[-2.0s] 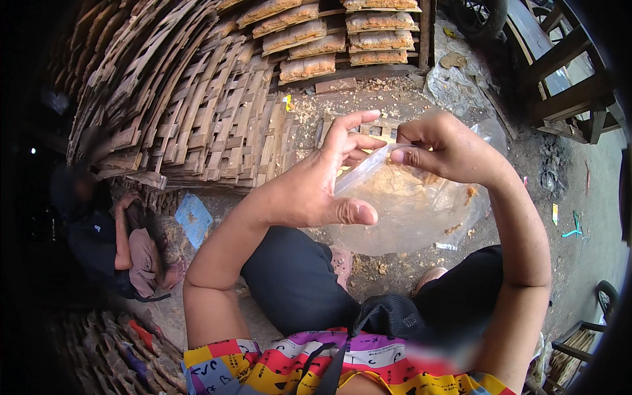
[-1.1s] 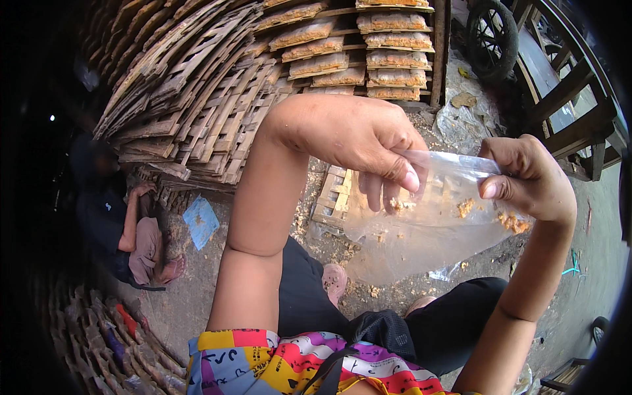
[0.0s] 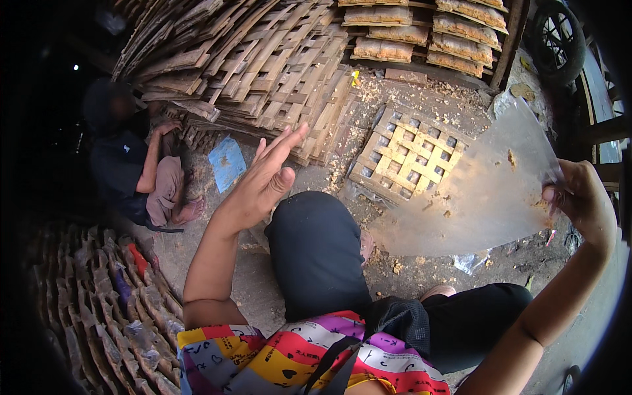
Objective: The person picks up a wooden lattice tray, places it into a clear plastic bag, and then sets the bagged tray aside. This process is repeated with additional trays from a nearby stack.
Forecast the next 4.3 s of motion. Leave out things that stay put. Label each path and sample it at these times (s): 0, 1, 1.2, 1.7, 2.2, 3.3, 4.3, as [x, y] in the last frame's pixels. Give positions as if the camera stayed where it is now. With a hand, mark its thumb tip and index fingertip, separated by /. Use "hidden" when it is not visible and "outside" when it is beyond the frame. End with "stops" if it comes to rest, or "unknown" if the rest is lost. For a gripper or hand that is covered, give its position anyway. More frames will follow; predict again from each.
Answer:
clear plastic sheet with crumbs: [479, 193] [467, 174] [456, 163] [450, 144] [460, 173] [457, 151] [472, 181]
left hand: [305, 191]/[313, 148] [557, 123]/[542, 123] [548, 112]/[532, 116] [529, 80]/[509, 66] [560, 89]/[535, 71] outside [536, 164]/[530, 142]
right hand: [537, 195]/[543, 188] [563, 144]/[547, 124] [520, 123]/[523, 110] [489, 161]/[492, 150] [489, 160]/[485, 169] [533, 204]/[528, 193] [561, 172]/[556, 163]

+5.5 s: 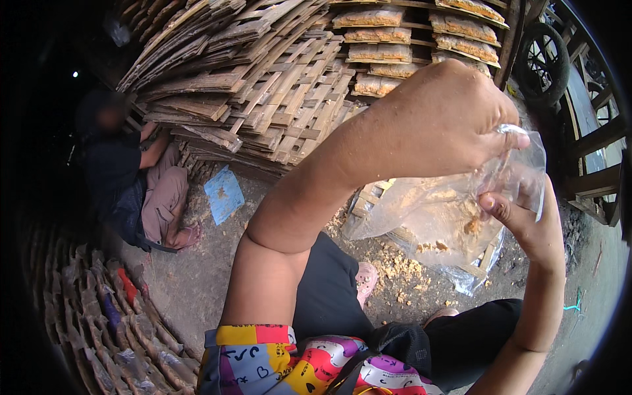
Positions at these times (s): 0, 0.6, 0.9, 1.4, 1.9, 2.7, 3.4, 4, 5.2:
clear plastic sheet with crumbs: [449, 202] [449, 151] [465, 153] [437, 154] [413, 155] [428, 220] [435, 222] [448, 233] [464, 236]
left hand: [517, 146]/[495, 141] [493, 64]/[481, 78] [498, 70]/[484, 87] [477, 18]/[474, 54] outside [468, 201]/[465, 196] [471, 222]/[476, 208] [488, 214]/[477, 219] [493, 250]/[511, 222]
right hand: [482, 204]/[486, 187] [456, 209]/[452, 189] [466, 178]/[454, 172] [446, 218]/[444, 215] [448, 243]/[449, 222] [475, 223]/[473, 224] [494, 243]/[488, 238] [486, 243]/[492, 234] [501, 240]/[503, 232]

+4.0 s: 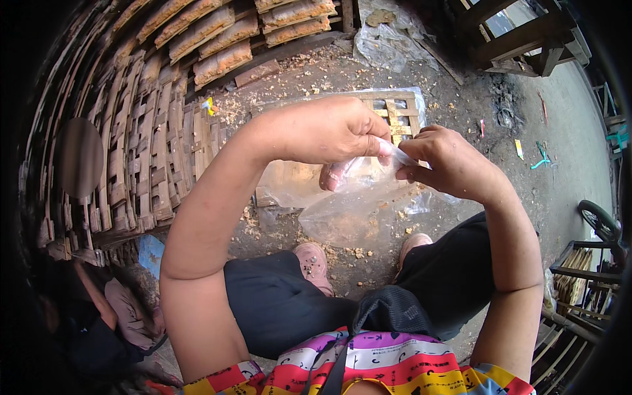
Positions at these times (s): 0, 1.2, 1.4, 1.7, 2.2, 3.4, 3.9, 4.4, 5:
clear plastic sheet with crumbs: [351, 197] [371, 192] [382, 175] [378, 181] [363, 164] [319, 138] [381, 232] [372, 211] [359, 190]
left hand: [388, 153]/[377, 163] [418, 200]/[427, 148] [431, 129]/[425, 124] [447, 112]/[429, 128] [441, 65]/[415, 102] outside/[277, 22] [437, 150]/[438, 64] [439, 120]/[414, 121] [430, 103]/[392, 103]
right hand: [407, 178]/[410, 163] [424, 173]/[422, 162] [439, 131]/[434, 82] [419, 140]/[416, 108] [428, 148]/[424, 135] [457, 147]/[451, 132] [467, 179]/[447, 150] [451, 149]/[431, 114] [421, 164]/[405, 150]

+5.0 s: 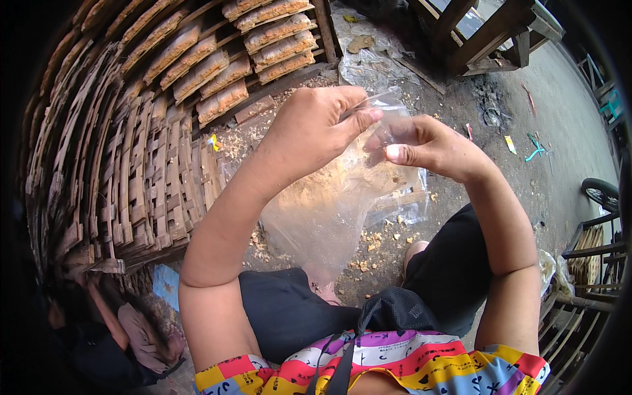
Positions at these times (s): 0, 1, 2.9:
clear plastic sheet with crumbs: [336, 193] [307, 136] hidden
left hand: [379, 112]/[353, 119] [244, 32]/[249, 41] unknown
right hand: [384, 164]/[374, 156] [385, 178]/[381, 179] [422, 213]/[424, 200]

